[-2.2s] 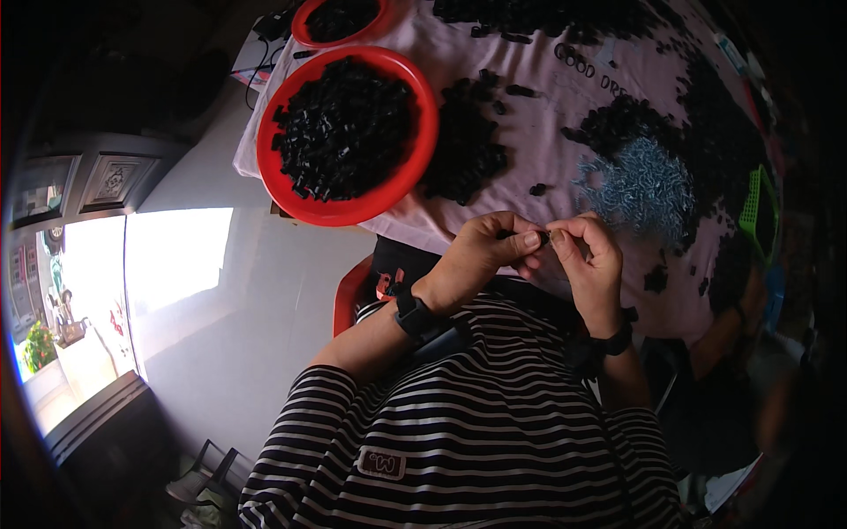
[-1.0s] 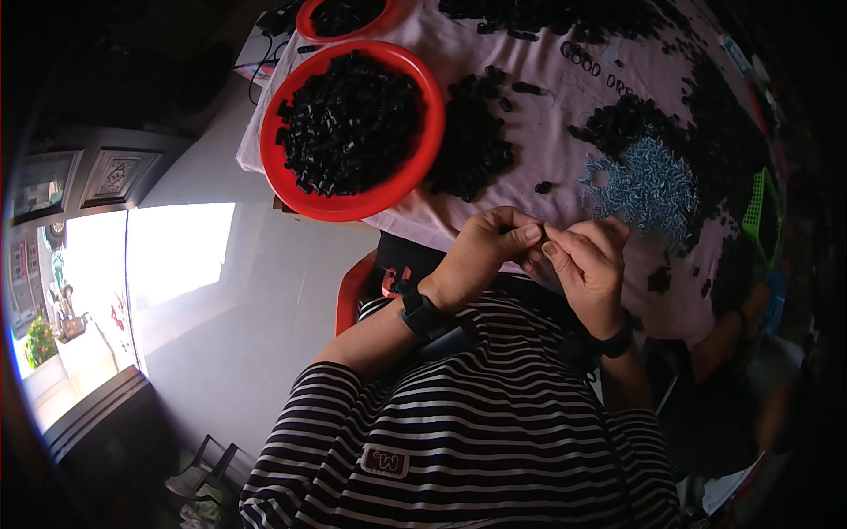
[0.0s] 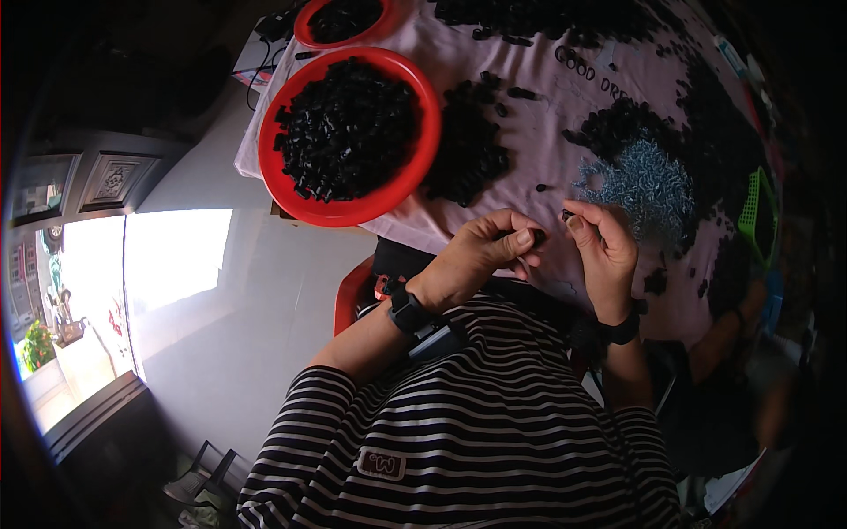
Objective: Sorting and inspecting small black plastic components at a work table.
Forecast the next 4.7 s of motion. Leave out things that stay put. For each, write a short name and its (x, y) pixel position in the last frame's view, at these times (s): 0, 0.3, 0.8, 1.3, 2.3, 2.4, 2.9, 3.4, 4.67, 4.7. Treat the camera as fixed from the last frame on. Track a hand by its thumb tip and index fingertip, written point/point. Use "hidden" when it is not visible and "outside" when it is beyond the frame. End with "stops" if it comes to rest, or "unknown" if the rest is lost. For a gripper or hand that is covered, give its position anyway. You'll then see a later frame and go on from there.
black plastic clip body: (537, 237) (540, 236) (541, 236) (541, 238) hidden hidden hidden hidden (518, 229) (518, 228)
small black plastic cap: (566, 214) (557, 228) (547, 231) (547, 230) hidden hidden hidden hidden hidden hidden
left hand: (529, 234)/(541, 236) (534, 234)/(538, 238) (535, 236)/(539, 241) (533, 228)/(541, 235) (539, 242)/(532, 261) (540, 243)/(533, 262) (542, 239)/(539, 249) (537, 247)/(527, 269) (505, 208)/(524, 226) (498, 203)/(512, 211)
right hand: (570, 219)/(567, 202) (564, 231)/(559, 216) (554, 231)/(551, 218) (541, 250)/(549, 220) (531, 262)/(543, 248) (531, 264)/(544, 250) (535, 260)/(548, 237) (531, 267)/(543, 270) (592, 217)/(597, 216) (594, 217)/(598, 216)

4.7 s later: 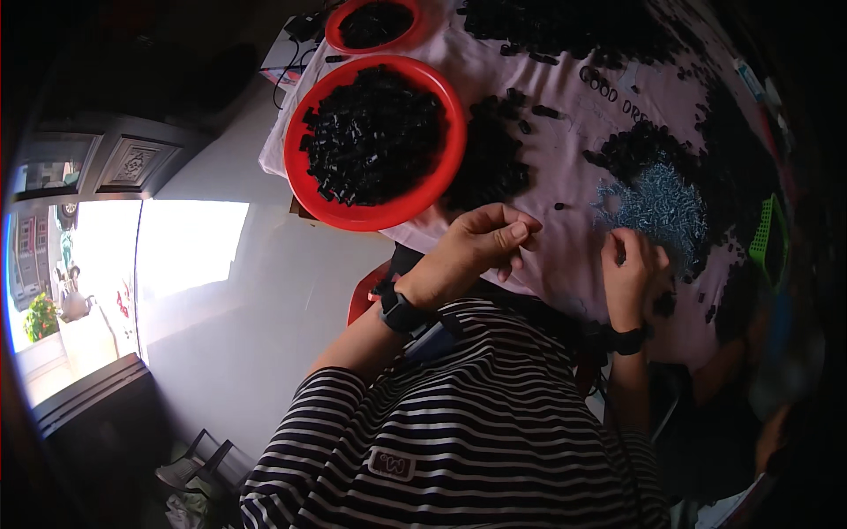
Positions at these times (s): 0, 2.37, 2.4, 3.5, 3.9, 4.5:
black plastic clip body: (534, 244) (501, 219) stops
small black plastic cap: (560, 206) (560, 206) (560, 206) (560, 206) (560, 206) (580, 227)
small bluish metal spring: hidden (580, 261) (580, 261) (559, 254) hidden hidden
left hand: (517, 218)/(529, 227) (546, 250)/(563, 244) (547, 249)/(563, 242) (551, 260)/(550, 250) (546, 257)/(548, 245) (541, 255)/(551, 248)
right hand: (608, 237)/(612, 236) (584, 268)/(586, 256) (585, 268)/(587, 255) (563, 254)/(568, 253) (569, 225)/(568, 211) (580, 234)/(579, 218)

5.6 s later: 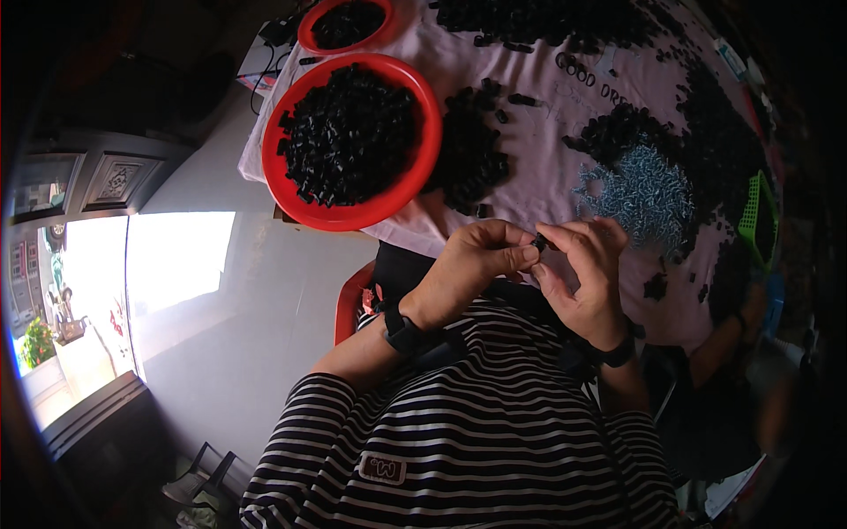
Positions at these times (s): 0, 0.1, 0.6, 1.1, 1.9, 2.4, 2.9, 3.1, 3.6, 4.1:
small heap of black plastic clips: (472, 149) (472, 149) (472, 149) (472, 149) (472, 149) (468, 131) (481, 143) (479, 141) stops
left hand: (533, 252)/(535, 245) (533, 251)/(536, 248) (534, 252)/(534, 256) (536, 261)/(535, 284) (406, 159)/(382, 129) (449, 227)/(447, 196) (457, 230)/(455, 190) (461, 224)/(463, 182) (478, 212)/(471, 172) (490, 210)/(483, 174)
right hand: (542, 260)/(544, 229) (539, 266)/(544, 230) (536, 270)/(543, 242) (531, 277)/(540, 267) (528, 246)/(520, 215) (478, 184)/(458, 156) (529, 162)/(524, 136) (522, 165)/(518, 135) (511, 137)/(507, 108) (561, 144)/(564, 118)

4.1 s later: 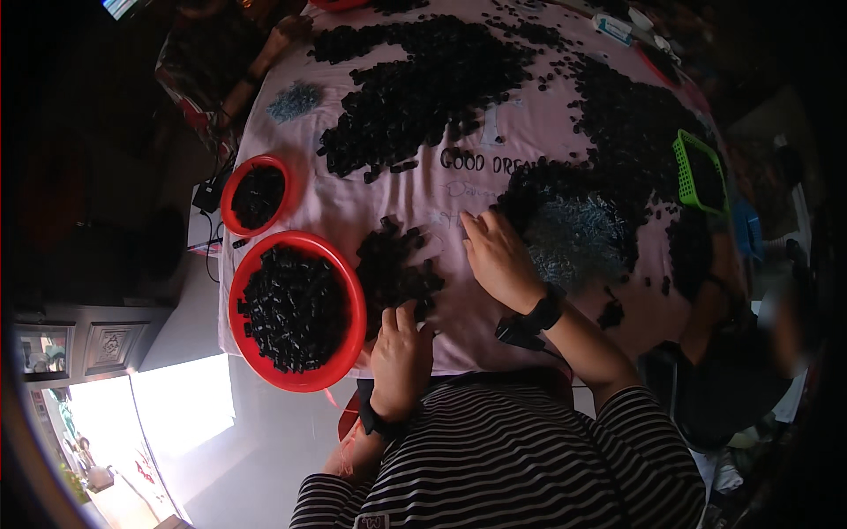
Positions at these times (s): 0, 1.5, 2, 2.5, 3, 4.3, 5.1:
small heap of black plastic clips: (396, 271) (395, 271) (396, 266) (395, 256) (393, 249) (414, 238) (409, 244)
left hand: (430, 328)/(412, 301) (403, 323)/(383, 291) (419, 354)/(399, 339) (407, 367)/(378, 346) (402, 343)/(380, 320) (406, 337)/(397, 330) (414, 337)/(396, 318)
right hand: (471, 243)/(466, 217) (425, 338)/(416, 288) (414, 300)/(399, 266) (393, 312)/(379, 290) (385, 294)/(369, 273) (384, 296)/(375, 291) (405, 300)/(385, 273)

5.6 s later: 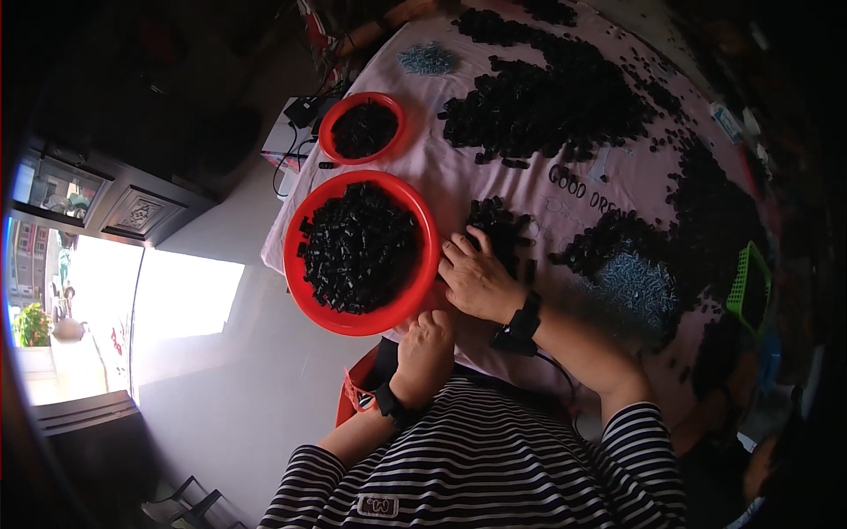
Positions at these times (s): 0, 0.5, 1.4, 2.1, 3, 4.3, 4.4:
small heap of black plastic clips: (495, 233) (501, 230) (527, 225) (529, 226) (541, 208) (571, 169) (572, 164)
left hand: (437, 337)/(436, 327) (436, 338)/(435, 330) (446, 336)/(435, 329) (435, 337)/(434, 329) (474, 275)/(478, 248) (553, 176)/(546, 160) (562, 176)/(555, 158)
right hand: (447, 282)/(439, 259) (457, 253)/(456, 241) (446, 262)/(443, 248) (488, 303)/(480, 278) (541, 275)/(554, 233) (573, 201)/(571, 189) (579, 198)/(577, 187)

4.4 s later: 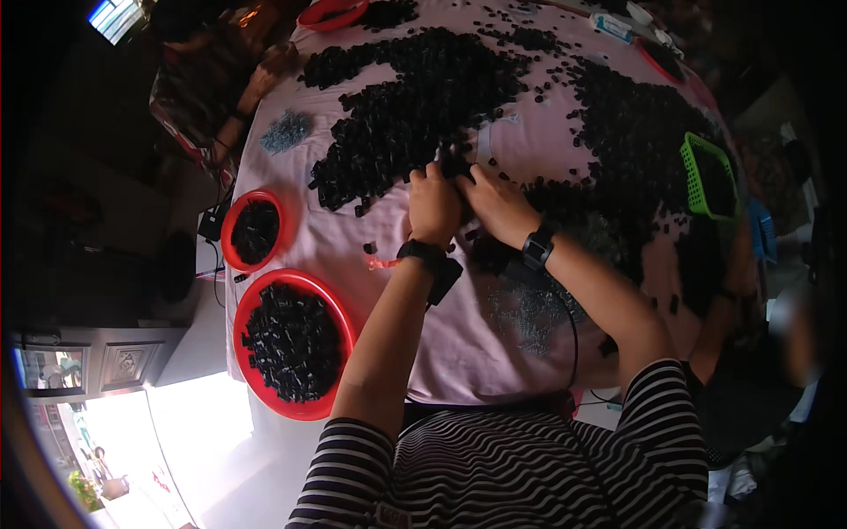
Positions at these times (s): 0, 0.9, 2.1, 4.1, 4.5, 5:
bunch of black plastic parts: hidden hidden hidden (421, 255) (431, 286) (426, 314)
left hand: (450, 180)/(437, 166) (398, 252)/(384, 239) (461, 222)/(444, 206) (400, 230)/(395, 232) (406, 265)/(402, 264) (404, 293)/(397, 286)
right hand: (474, 195)/(468, 185) (460, 223)/(449, 205) (501, 208)/(478, 198) (428, 262)/(416, 222) (441, 283)/(424, 254) (445, 303)/(424, 284)

